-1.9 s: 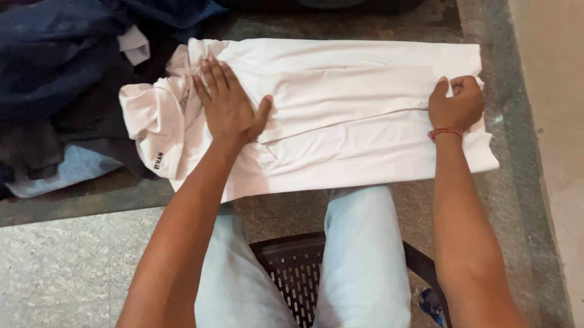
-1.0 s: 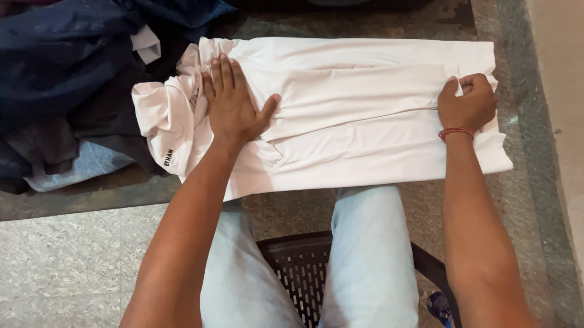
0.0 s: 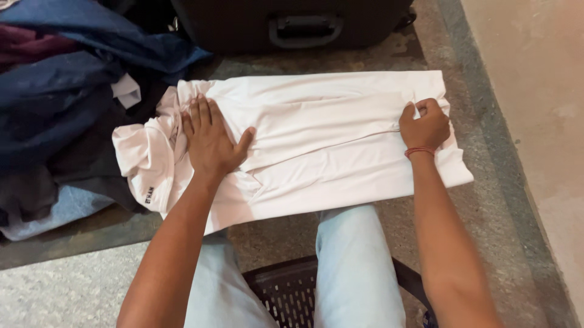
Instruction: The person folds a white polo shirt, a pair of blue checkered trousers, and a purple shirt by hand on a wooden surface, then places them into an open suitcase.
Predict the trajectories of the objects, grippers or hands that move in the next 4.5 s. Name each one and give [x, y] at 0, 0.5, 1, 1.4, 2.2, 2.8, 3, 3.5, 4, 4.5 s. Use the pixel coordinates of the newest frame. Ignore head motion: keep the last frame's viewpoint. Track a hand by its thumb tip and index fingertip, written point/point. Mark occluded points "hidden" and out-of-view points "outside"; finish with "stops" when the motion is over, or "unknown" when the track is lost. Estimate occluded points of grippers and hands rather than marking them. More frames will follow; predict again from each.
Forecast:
left hand: [251, 130]/[207, 100] [251, 130]/[207, 98] [250, 130]/[206, 98] [242, 127]/[206, 96] [241, 126]/[206, 96] [231, 130]/[206, 99] [237, 130]/[203, 100] [233, 122]/[208, 96] [256, 182]/[232, 146] [242, 181]/[227, 151]
right hand: [410, 106]/[415, 111] [409, 107]/[415, 113] [410, 109]/[415, 115] [411, 108]/[415, 113] [415, 105]/[423, 109] [312, 122]/[345, 92] [318, 118]/[354, 88] [325, 123]/[352, 89] [285, 213]/[301, 155] [295, 219]/[298, 157]

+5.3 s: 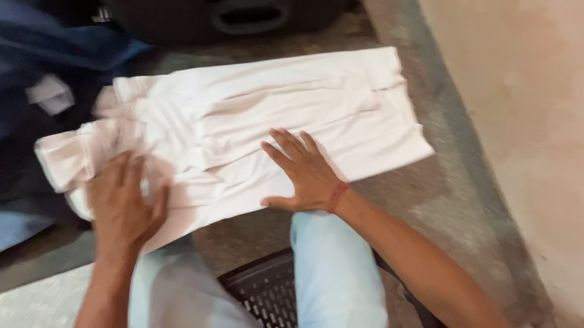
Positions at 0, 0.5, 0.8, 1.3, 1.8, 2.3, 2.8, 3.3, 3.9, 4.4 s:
white long-sleeved polo shirt: [248, 138] [241, 138] [261, 134] [260, 132] [258, 133] [258, 131] [254, 138] [253, 135] [252, 140] [246, 137]
left hand: [164, 181]/[142, 159] [168, 183]/[148, 164] [169, 180]/[144, 160] [84, 169]/[54, 154] outside [171, 182]/[155, 166] [171, 166]/[154, 170] [159, 163]/[157, 161] [176, 177]/[191, 180] [157, 237]/[149, 241]
right hand: [268, 207]/[271, 144] [291, 148]/[308, 109] [303, 141]/[317, 108] [303, 143]/[316, 112] [299, 145]/[309, 115] [274, 168]/[273, 140] [250, 179]/[245, 149] [211, 172]/[209, 147] [234, 114]/[231, 118] [225, 141]/[218, 134]

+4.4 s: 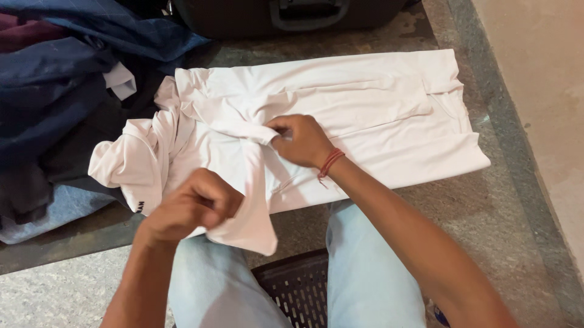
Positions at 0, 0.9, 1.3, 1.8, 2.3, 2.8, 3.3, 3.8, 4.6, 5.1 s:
left hand: [215, 224]/[204, 226] [199, 162]/[196, 139] [215, 125]/[201, 110] [253, 156]/[237, 131] [212, 140]/[202, 149] [207, 139]/[189, 117] [207, 145]/[200, 141] [194, 143]/[191, 139] [191, 135]/[192, 136] [221, 165]/[208, 155]
right hand: [275, 137]/[268, 129] [267, 115]/[268, 119] [307, 78]/[313, 69] [282, 70]/[254, 79] [289, 119]/[279, 127] [316, 85]/[308, 73] [353, 130]/[344, 123] [342, 147]/[341, 123] [361, 130]/[359, 134] [367, 147]/[361, 148]

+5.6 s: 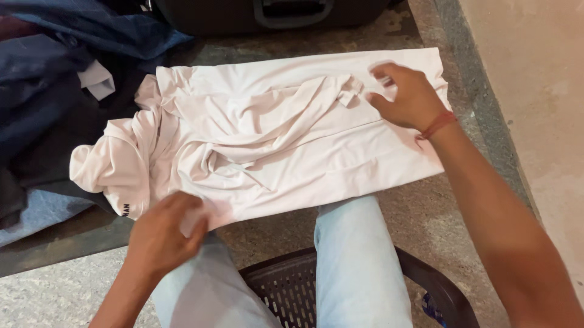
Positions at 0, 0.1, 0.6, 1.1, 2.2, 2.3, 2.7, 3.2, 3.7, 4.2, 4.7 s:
white long-sleeved polo shirt: [278, 135] [274, 133] [270, 129] [272, 131] [273, 129] [275, 129] [278, 129] [276, 128] [279, 128] [287, 135] [292, 136]
left hand: [205, 221]/[199, 207] [190, 201]/[173, 180] [166, 158]/[154, 160] [177, 166]/[162, 154] [192, 137]/[189, 123] [207, 135]/[204, 113] [192, 83]/[189, 81] [179, 165]/[161, 154] [171, 185]/[165, 182] [227, 172]/[204, 150] [239, 170]/[201, 134]
right hand: [366, 96]/[371, 72] [385, 110]/[393, 99] [426, 140]/[431, 136] [439, 143]/[444, 147] [329, 72]/[329, 69] [331, 58]/[333, 54] [329, 22]/[327, 21] [253, 170]/[268, 164] [270, 184]/[282, 181] [236, 125]/[251, 129] [256, 79]/[262, 83]

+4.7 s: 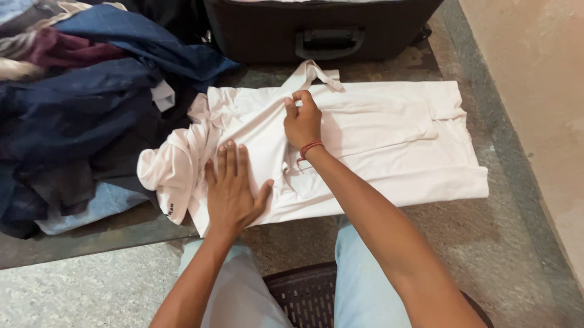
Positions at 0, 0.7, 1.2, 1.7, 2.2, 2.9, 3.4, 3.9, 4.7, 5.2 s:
left hand: [269, 179]/[237, 146] [272, 185]/[240, 145] [272, 188]/[263, 150] [273, 189]/[274, 155] [274, 189]/[273, 156] [273, 189]/[274, 157] [274, 190]/[274, 157] [273, 191]/[272, 155] [273, 191]/[249, 152] [271, 192]/[250, 148]
right hand: [287, 100]/[292, 103] [282, 104]/[283, 115] [281, 108]/[281, 110] [278, 107]/[281, 111] [283, 110]/[280, 107] [282, 103]/[281, 106] [287, 87]/[286, 79] [390, 64]/[375, 35] [426, 109]/[431, 95] [403, 154]/[415, 143]

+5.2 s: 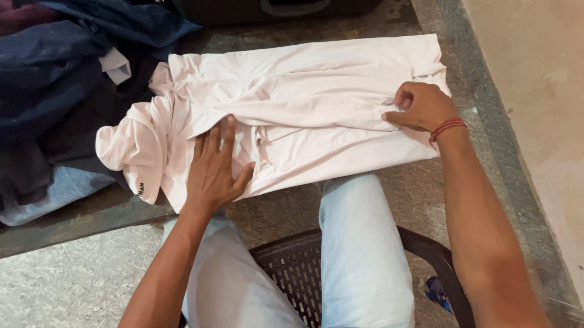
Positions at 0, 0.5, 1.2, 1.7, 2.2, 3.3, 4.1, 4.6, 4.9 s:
white long-sleeved polo shirt: [294, 118] [295, 113] [301, 118] [301, 115] [303, 116] [304, 119] [306, 114] [303, 118] [299, 118]
left hand: [252, 165]/[226, 118] [252, 162]/[229, 123] [251, 159]/[221, 121] [250, 158]/[222, 120] [250, 160]/[220, 120] [250, 162]/[210, 116] [241, 149]/[232, 139] [256, 93]/[255, 89] [238, 88]/[234, 81]
right hand: [388, 120]/[401, 108] [395, 122]/[408, 121] [418, 81]/[418, 82] [443, 63]/[437, 68] [420, 80]/[421, 74] [409, 78]/[408, 62] [404, 99]/[408, 103] [399, 98]/[409, 101] [407, 97]/[411, 103]

